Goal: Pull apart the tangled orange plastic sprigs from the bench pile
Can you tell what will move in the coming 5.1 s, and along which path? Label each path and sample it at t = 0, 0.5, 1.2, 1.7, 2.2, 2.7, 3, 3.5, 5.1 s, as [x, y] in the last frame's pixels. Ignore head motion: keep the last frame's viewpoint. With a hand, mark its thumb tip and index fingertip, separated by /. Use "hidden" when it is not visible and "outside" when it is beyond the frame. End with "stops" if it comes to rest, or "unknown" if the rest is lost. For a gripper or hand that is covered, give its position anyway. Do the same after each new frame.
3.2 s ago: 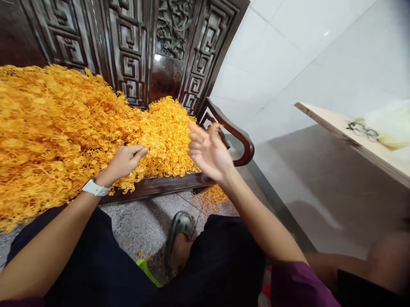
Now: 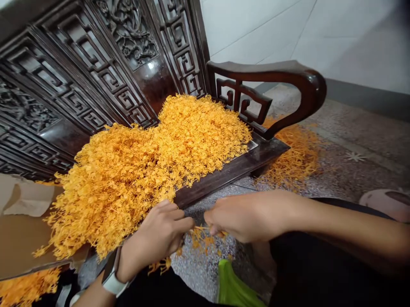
orange plastic sprig: [192, 239] [166, 204] [198, 216] [187, 196] [184, 194] [183, 192] [184, 195] [144, 193] hidden
left hand: [177, 224]/[185, 234] [151, 198]/[153, 200] [193, 202]/[191, 210] [183, 167]/[185, 174] [177, 178]/[182, 179] unknown
right hand: [232, 229]/[219, 238] [261, 268]/[269, 275] [183, 158]/[183, 157] [185, 166]/[196, 171] [208, 206]/[221, 209] [195, 228]/[219, 223] [207, 224]/[229, 231] [217, 245]/[236, 251] [215, 123]/[225, 131]

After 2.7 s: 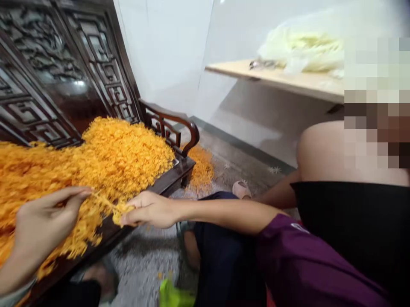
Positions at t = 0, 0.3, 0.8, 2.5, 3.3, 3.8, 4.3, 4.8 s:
orange plastic sprig: [99, 209] [103, 215] [38, 239] hidden hidden hidden hidden hidden
orange plastic sprig: hidden hidden hidden [101, 242] [67, 240] [11, 220] [59, 219] [64, 229]
right hand: [109, 239]/[135, 228] [122, 233]/[142, 231] [129, 245]/[145, 244] [142, 150]/[151, 156] [74, 235]/[95, 226] outside [127, 225]/[116, 217] [103, 161]/[108, 162]

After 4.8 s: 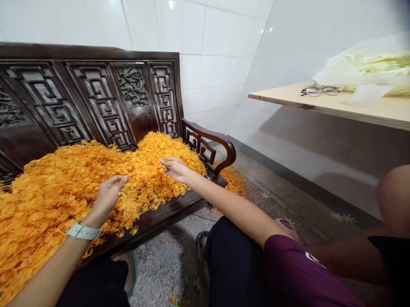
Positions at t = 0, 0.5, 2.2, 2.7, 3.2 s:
orange plastic sprig: hidden hidden [148, 183] [159, 189] [161, 208]
left hand: [132, 176]/[128, 181] [133, 179]/[130, 184] [142, 161]/[140, 168] [149, 163]/[151, 168] unknown
right hand: [157, 161]/[160, 162] [170, 166]/[166, 172] [171, 192]/[172, 181] [170, 188]/[168, 191] [171, 226]/[166, 232]

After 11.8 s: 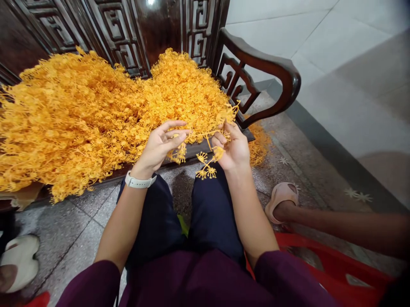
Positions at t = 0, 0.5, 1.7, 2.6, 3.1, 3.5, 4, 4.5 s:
orange plastic sprig: [215, 147] [206, 159] [213, 214] [188, 191] [190, 184] [192, 184] [179, 177] [173, 187]
left hand: [186, 138]/[185, 126] [172, 123]/[165, 123] [203, 197]/[202, 188] [174, 181]/[175, 192] [166, 171]/[169, 182] [167, 174]/[167, 185] [165, 175]/[157, 172] [164, 178]/[154, 180]
right hand: [223, 123]/[227, 126] [222, 131]/[225, 136] [242, 172]/[233, 175] [194, 186]/[192, 176] [179, 206]/[180, 196] [194, 197]/[194, 203] [178, 265]/[177, 284] [197, 154]/[174, 162]

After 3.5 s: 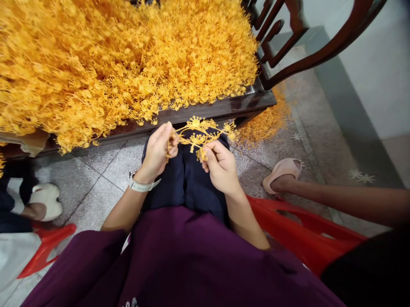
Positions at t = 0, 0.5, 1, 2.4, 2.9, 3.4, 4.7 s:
orange plastic sprig: [202, 135] [187, 131] [181, 139] hidden [185, 123] [173, 131] hidden
left hand: [175, 121]/[175, 137] [173, 126]/[164, 123] [172, 126]/[160, 131] unknown
right hand: [203, 148]/[201, 156] [182, 204]/[180, 218] [217, 87]/[187, 97] unknown

